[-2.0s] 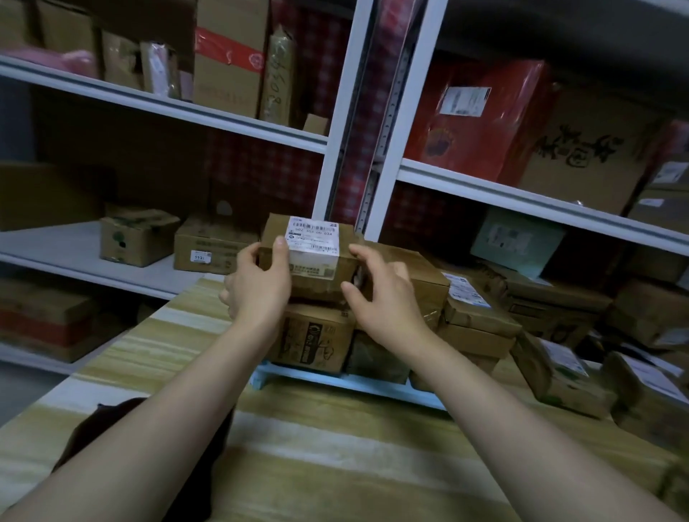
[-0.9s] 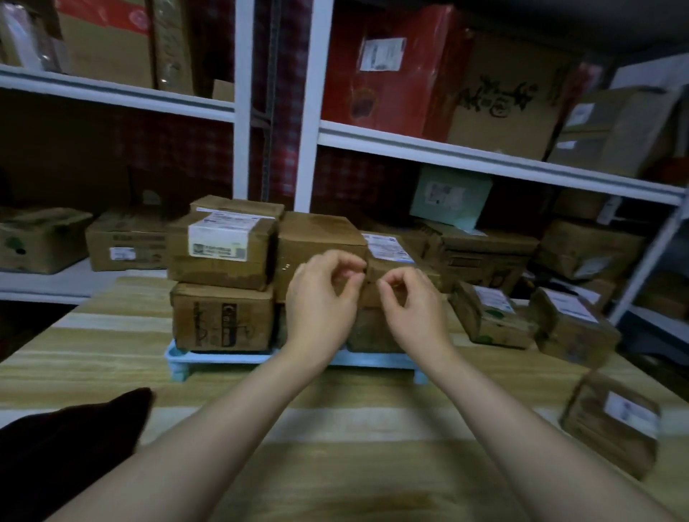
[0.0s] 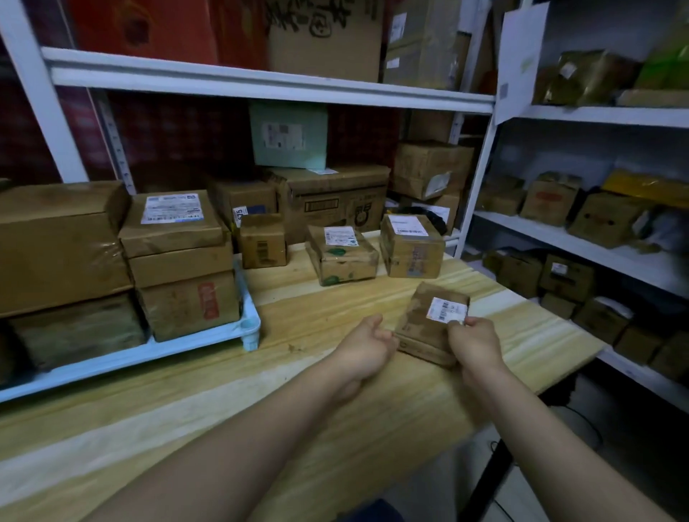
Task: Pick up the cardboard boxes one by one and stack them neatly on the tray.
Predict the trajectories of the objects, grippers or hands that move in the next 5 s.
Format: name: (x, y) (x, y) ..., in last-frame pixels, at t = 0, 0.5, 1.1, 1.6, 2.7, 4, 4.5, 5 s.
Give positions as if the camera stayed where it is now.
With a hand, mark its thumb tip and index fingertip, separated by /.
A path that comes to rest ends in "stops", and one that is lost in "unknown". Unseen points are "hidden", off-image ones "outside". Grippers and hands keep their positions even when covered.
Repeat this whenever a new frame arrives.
flat cardboard box with small barcode label: (434, 321) (372, 277) (321, 265) (323, 260) (322, 288) (327, 269) (325, 295) (311, 293)
left hand: (398, 338)/(380, 315) (346, 306)/(338, 287) (268, 308)/(273, 269) (264, 294)/(268, 255) (279, 295)/(256, 256) (247, 271)/(267, 263) (278, 323)/(273, 292) (272, 330)/(262, 286)
right hand: (453, 322)/(459, 320) (408, 291)/(412, 273) (357, 275)/(347, 262) (351, 272)/(342, 262) (346, 289)/(334, 290) (350, 286)/(342, 276) (350, 289)/(347, 273) (321, 288)/(321, 270)

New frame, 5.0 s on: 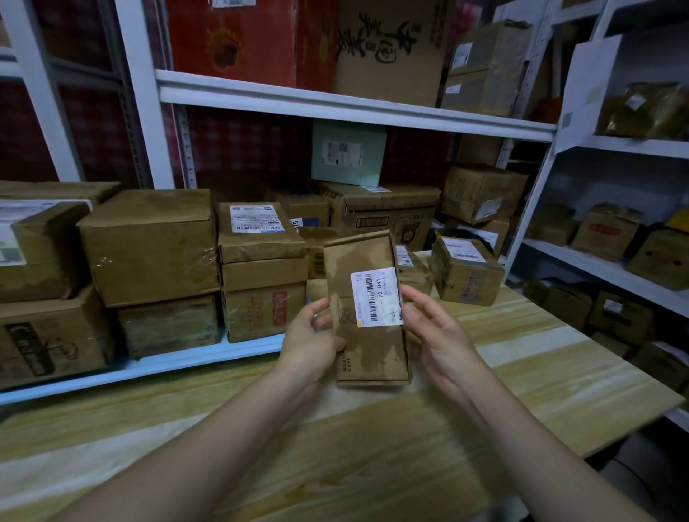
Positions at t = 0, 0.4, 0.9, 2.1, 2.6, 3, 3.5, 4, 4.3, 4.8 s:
flat cardboard box with small barcode label: (367, 309) (374, 303) (386, 299) (379, 300) (382, 305) (390, 310) (389, 318) (395, 318) (394, 316) (353, 267)
left hand: (342, 344)/(333, 300) (342, 320)/(340, 294) (346, 332)/(341, 299) (325, 306)/(318, 289) (316, 295)/(314, 288) (332, 298)/(324, 300) (315, 293)/(326, 326) (327, 305)/(328, 302) (329, 307)/(325, 292) (308, 254)/(285, 208)
right hand: (398, 308)/(394, 289) (398, 321)/(400, 297) (396, 330)/(397, 302) (431, 313)/(430, 307) (460, 305)/(441, 311) (462, 303)/(452, 293) (447, 308)/(443, 297) (461, 299)/(452, 288) (448, 319)/(437, 307) (408, 297)/(397, 291)

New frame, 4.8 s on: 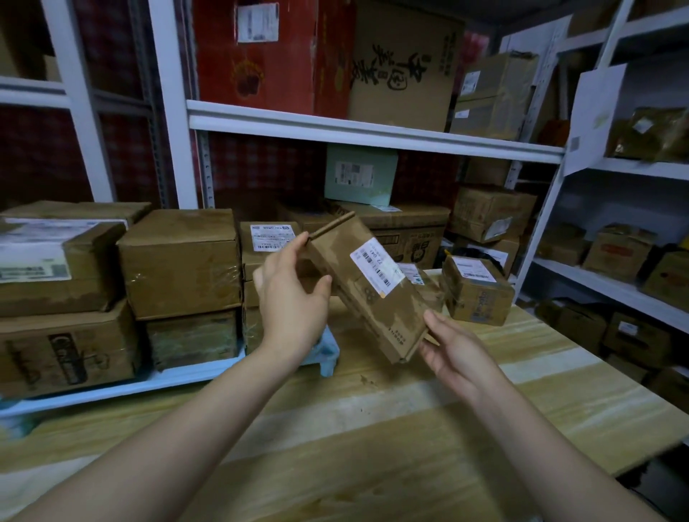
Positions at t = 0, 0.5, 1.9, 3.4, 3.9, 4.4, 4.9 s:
flat cardboard box with small barcode label: (368, 285) (302, 214) (277, 234) stops
taped cardboard box with green leaf prints: (420, 285) (420, 285) (420, 285) (419, 290) (423, 325) (413, 318) (419, 309)
left hand: (326, 272)/(306, 229) (276, 264)/(247, 214) (405, 319)/(406, 292) (387, 313)/(370, 296) (364, 331)/(356, 302) (381, 343)/(350, 291) (384, 337)/(355, 283)
right hand: (421, 315)/(409, 309) (337, 232)/(338, 239) (433, 317)/(433, 311) (461, 315)/(441, 322) (488, 310)/(474, 308) (488, 320)/(476, 316) (483, 327)/(478, 317)

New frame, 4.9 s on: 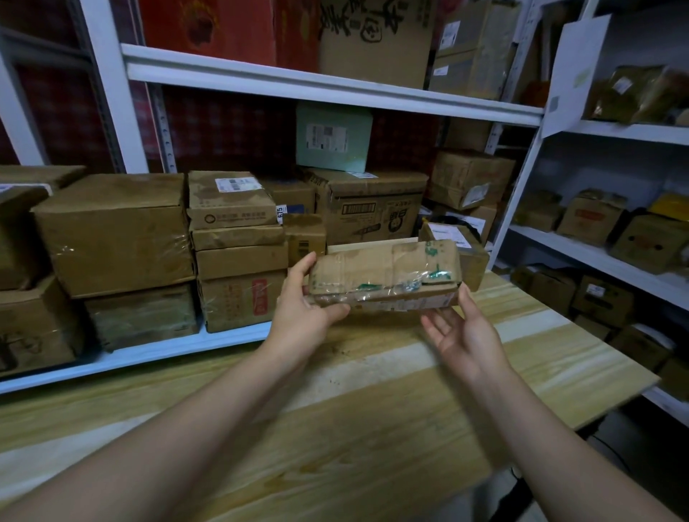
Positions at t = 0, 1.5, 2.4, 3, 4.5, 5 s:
left hand: (352, 308)/(320, 251) (319, 265)/(310, 258) (328, 292)/(312, 252) (339, 305)/(310, 283) (324, 284)/(331, 273) (336, 295)/(336, 261)
right hand: (456, 294)/(452, 284) (463, 280)/(446, 274) (444, 295)/(450, 282) (441, 289)/(431, 284) (447, 284)/(422, 282) (418, 302)/(411, 294)

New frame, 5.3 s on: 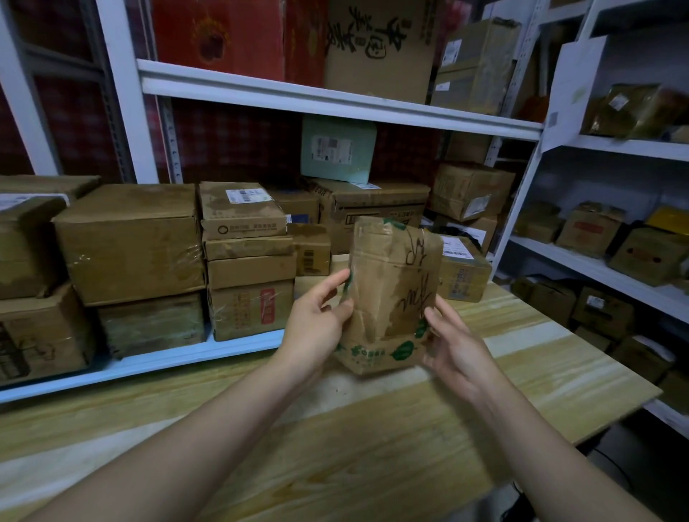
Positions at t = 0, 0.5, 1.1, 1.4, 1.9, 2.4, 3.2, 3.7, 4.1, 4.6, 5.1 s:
taped cardboard box with green leaf prints: (390, 295) (382, 293) (384, 301) (374, 286) (369, 282) (376, 250) (164, 139) (142, 169) (124, 170) stops
left hand: (350, 301)/(353, 266) (321, 271)/(345, 276) (354, 314)/(342, 292) (352, 315)/(332, 284) (362, 314)/(326, 281) (366, 311)/(331, 244) (92, 164)/(62, 101) (56, 174)/(24, 126) (145, 153)/(144, 128) (374, 280)/(383, 277) (446, 287)/(432, 264)
right hand: (422, 315)/(425, 294) (430, 304)/(421, 286) (431, 304)/(411, 302) (430, 308)/(415, 295) (419, 307)/(409, 296) (398, 295)/(404, 269) (190, 143)/(216, 144) (163, 166)/(194, 145) (236, 170)/(242, 160) (422, 274)/(415, 284) (479, 268)/(494, 271)

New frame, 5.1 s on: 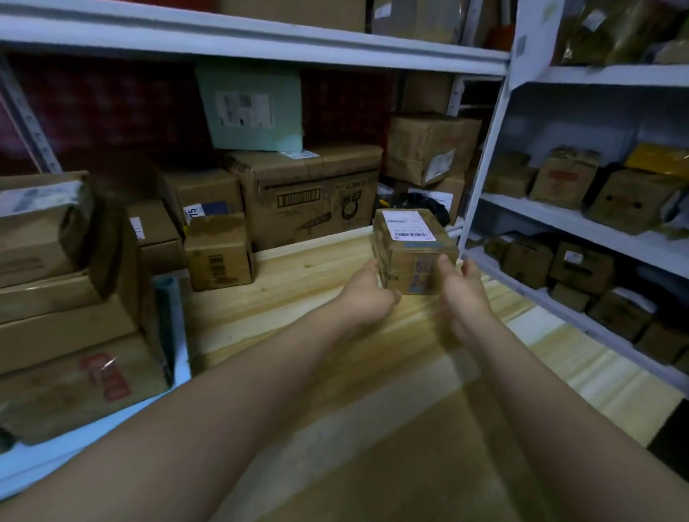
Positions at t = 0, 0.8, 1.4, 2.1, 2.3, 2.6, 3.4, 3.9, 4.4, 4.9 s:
Kinbata cardboard box with blue print: (413, 250) (340, 318) (295, 305) (293, 306) (302, 310) (302, 310) (303, 307) (298, 329) (295, 346) (285, 336)
left hand: (399, 290)/(379, 256) (317, 312)/(303, 304) (204, 364)/(203, 326) (175, 420)/(160, 333) (171, 410)/(169, 338) (167, 400)/(178, 330) (142, 357)/(167, 310) (156, 362)/(169, 314) (125, 368)/(194, 327) (150, 351)/(177, 320)
right hand: (442, 254)/(462, 254) (413, 295)/(388, 319) (368, 317)/(339, 324) (362, 316)/(339, 329) (358, 316)/(332, 318) (356, 322)/(331, 312) (412, 322)/(349, 312) (401, 338)/(328, 336) (385, 340)/(361, 366) (359, 349)/(340, 355)

